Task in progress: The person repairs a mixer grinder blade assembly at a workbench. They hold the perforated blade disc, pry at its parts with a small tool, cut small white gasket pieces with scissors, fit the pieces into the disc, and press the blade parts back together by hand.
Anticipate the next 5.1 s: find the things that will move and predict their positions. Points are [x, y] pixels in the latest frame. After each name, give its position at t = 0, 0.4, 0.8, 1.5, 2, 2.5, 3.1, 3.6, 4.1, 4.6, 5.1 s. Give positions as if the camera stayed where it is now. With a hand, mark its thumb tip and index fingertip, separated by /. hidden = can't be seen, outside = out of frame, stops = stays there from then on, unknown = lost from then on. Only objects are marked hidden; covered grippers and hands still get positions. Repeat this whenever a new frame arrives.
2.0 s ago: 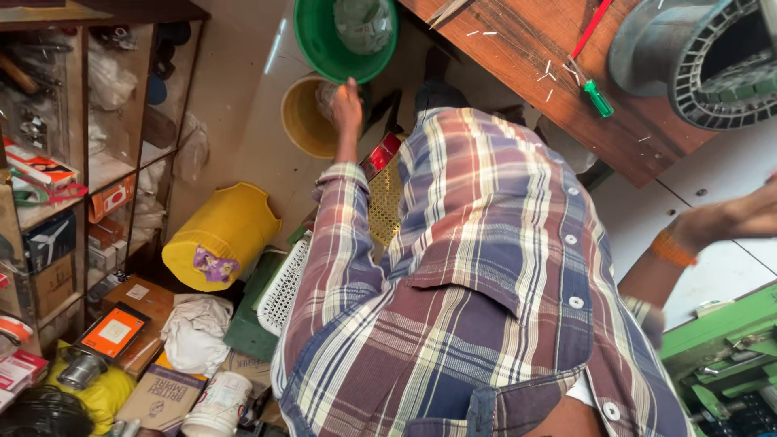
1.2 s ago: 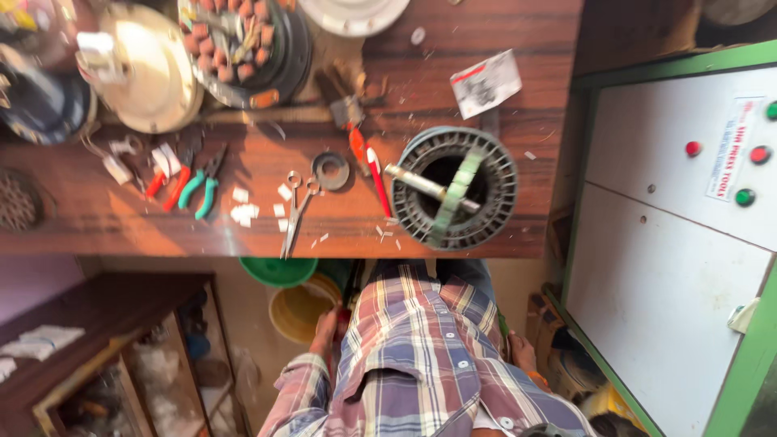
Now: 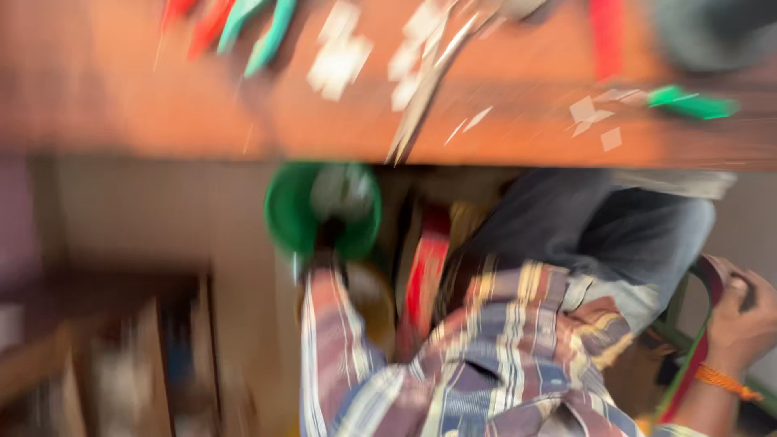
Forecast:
small white gasket piece: hidden hidden hidden hidden [509, 111] [498, 142] [592, 194] [641, 201] outside outside outside
left hand: [342, 191]/[342, 204] [371, 166]/[374, 176] [359, 196]/[362, 198] [468, 80]/[493, 28] [493, 78]/[490, 12] [479, 167]/[487, 151] [573, 198]/[622, 137] [616, 213]/[655, 196] outside outside outside
right hand: [740, 282]/[741, 269] [737, 274]/[750, 266] [714, 288]/[730, 274] [709, 279]/[728, 265] [767, 252]/[767, 242] [571, 214]/[574, 186] [575, 201]/[583, 174] [616, 190]/[614, 183] outside outside outside

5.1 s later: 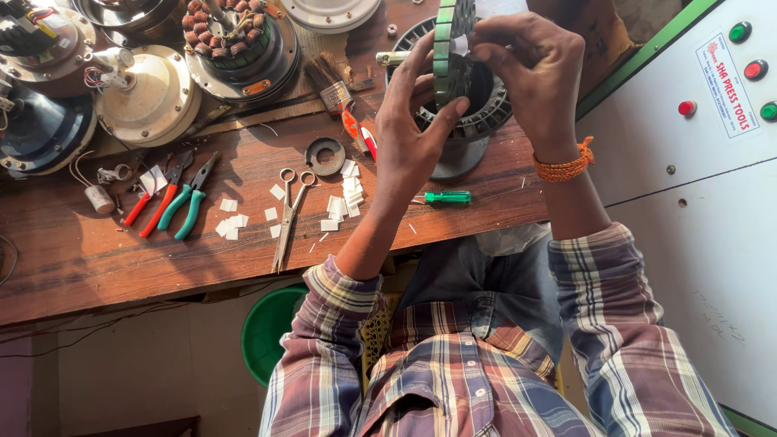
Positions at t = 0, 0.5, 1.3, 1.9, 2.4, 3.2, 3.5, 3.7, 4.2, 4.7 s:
perforated metal disc with shaft: [453, 51] [451, 49] [461, 45] [537, 42] [514, 36] [341, 146] [272, 190] [271, 270] [333, 297] [352, 291]
black metal ring: [324, 155] [324, 155] [324, 155] [324, 155] [324, 155] [324, 155] [324, 155] [324, 155] [385, 156] [432, 178]
left hand: [467, 103]/[430, 34] [466, 100]/[420, 29] [477, 102]/[437, 22] [533, 119]/[448, 43] [512, 98]/[466, 26] unknown
right hand: [471, 44]/[477, 27] [466, 55]/[467, 39] [469, 44]/[471, 32] [560, 43]/[567, 39] [538, 42]/[544, 39] unknown

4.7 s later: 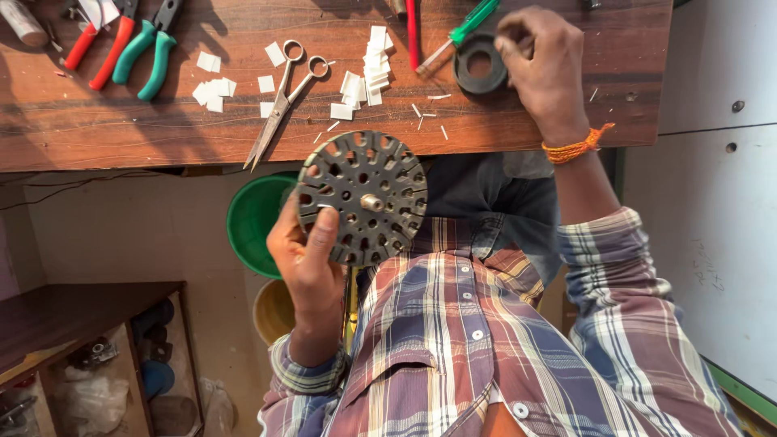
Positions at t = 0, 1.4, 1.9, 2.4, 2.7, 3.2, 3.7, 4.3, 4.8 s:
perforated metal disc with shaft: [362, 198] [657, 99] [501, 50] [494, 47] [499, 60] [503, 71] [503, 74] [504, 72] [514, 63]
small white gasket piece: hidden hidden hidden hidden hidden hidden hidden [507, 70] [559, 71]
left hand: [329, 210]/[320, 168] [474, 111]/[478, 70] [389, 150]/[395, 136] [478, 101]/[467, 1] [490, 116]/[484, 38] [479, 71]/[486, 46] [480, 92]/[481, 54] [467, 80]/[473, 57] [500, 121]/[442, 52]
right hand: [497, 39]/[503, 27] [622, 167]/[691, 57] [468, 122]/[514, 10] [521, 107]/[543, 26] [532, 71]/[524, 45] [497, 73]/[497, 35] [495, 83]/[493, 58] [506, 65]/[515, 53] [577, 53]/[569, 57]

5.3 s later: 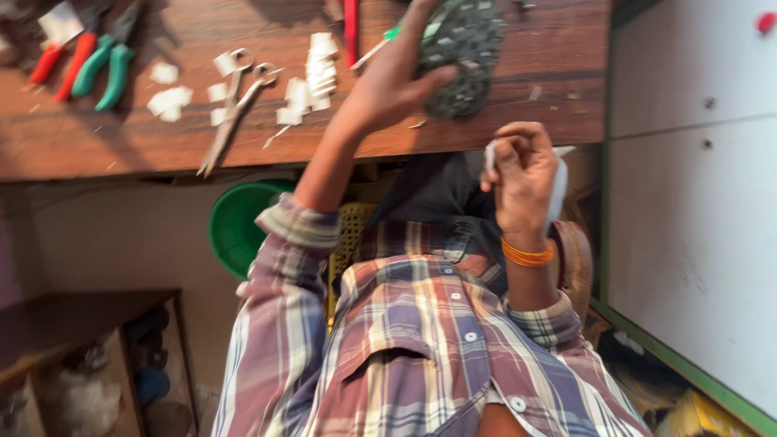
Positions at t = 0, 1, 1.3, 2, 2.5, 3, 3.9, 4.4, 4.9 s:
perforated metal disc with shaft: [461, 55] [444, 73] stops
steel scissors: [233, 113] [233, 113] [233, 113] [241, 112] [310, 168] [366, 167] [401, 211] stops
small white gasket piece: [490, 155] [413, 175] [368, 176] [264, 198] hidden hidden [383, 169] [374, 165] [374, 175]
left hand: [450, 74]/outside [403, 180]/[407, 171] [372, 185]/[376, 164] [278, 190]/[278, 190] [246, 136]/[263, 126] [319, 122]/[327, 117] [381, 171]/[390, 157] [371, 165]/[381, 156] [368, 172]/[376, 167]
right hand: [500, 139]/[500, 135] [410, 179]/[419, 174] [372, 176]/[385, 158] [273, 94]/[263, 85] [332, 190]/[346, 161] [402, 197]/[399, 168] [411, 292]/[380, 251] [403, 275]/[391, 256] [419, 277]/[411, 262]

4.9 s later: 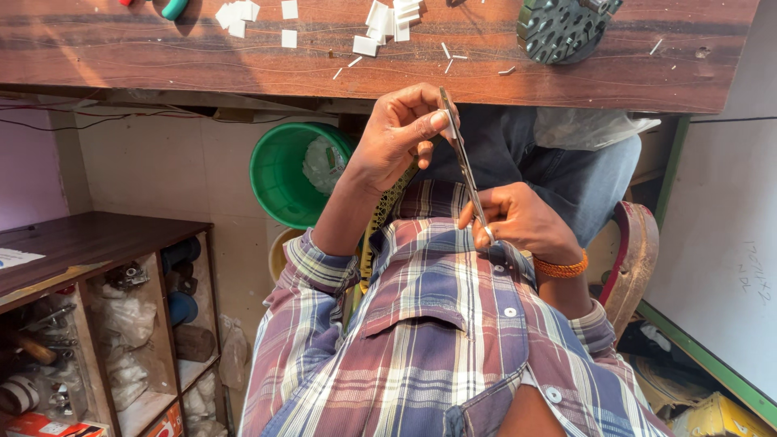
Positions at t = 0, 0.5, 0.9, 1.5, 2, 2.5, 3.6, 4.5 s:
steel scissors: [464, 163] [576, 137] [582, 173] [493, 168] [471, 167] [465, 157] [464, 176] [682, 7]
small white gasket piece: [447, 121] [474, 174] [494, 167] [476, 130] [458, 122] [450, 114] [450, 135] [524, 171]
left hand: [442, 117]/[449, 113] [471, 181]/[486, 104] [507, 169]/[504, 161] [477, 134]/[469, 58] [455, 123]/[468, 107] [449, 116]/[459, 95] [436, 127]/[445, 123] [520, 167]/[516, 125]
right hand: [471, 240]/[462, 224] [489, 178]/[496, 148] [504, 178]/[517, 162] [472, 250]/[441, 198] [468, 257]/[439, 217] [457, 242]/[447, 218] [477, 253]/[467, 237] [530, 174]/[539, 163]

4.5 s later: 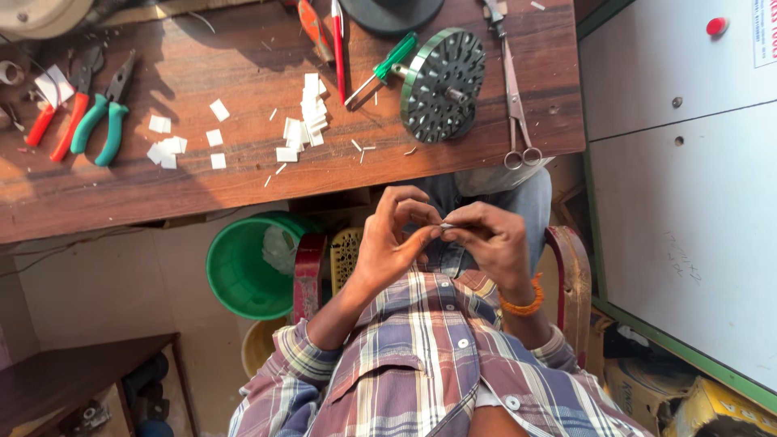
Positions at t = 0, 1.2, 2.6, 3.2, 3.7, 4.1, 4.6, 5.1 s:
perforated metal disc with shaft: [443, 86] [443, 86] [428, 88] [420, 92] [394, 128] stops
steel scissors: [515, 103] [515, 103] [515, 103] [515, 103] [515, 103] [515, 103] [499, 134] [451, 229]
small white gasket piece: [446, 226] [445, 240] hidden hidden [409, 99] [409, 99] [409, 99] hidden
small white gasket piece: [287, 154] [287, 154] [287, 154] [287, 154] [287, 154] [278, 162] [337, 187] [402, 215]
left hand: [435, 228]/[422, 196] [434, 251]/[442, 237] [422, 122]/[400, 74] [427, 122]/[407, 76] [280, 171]/[261, 149] [291, 159]/[280, 157] [309, 188]/[313, 178] [399, 215]/[392, 191]
right hand: [444, 232]/[449, 222] [450, 222]/[451, 224] [423, 114]/[435, 95] [430, 97]/[432, 86] [557, 142]/[563, 142] [536, 156]/[538, 153] [510, 182]/[532, 150] [444, 284]/[439, 261]

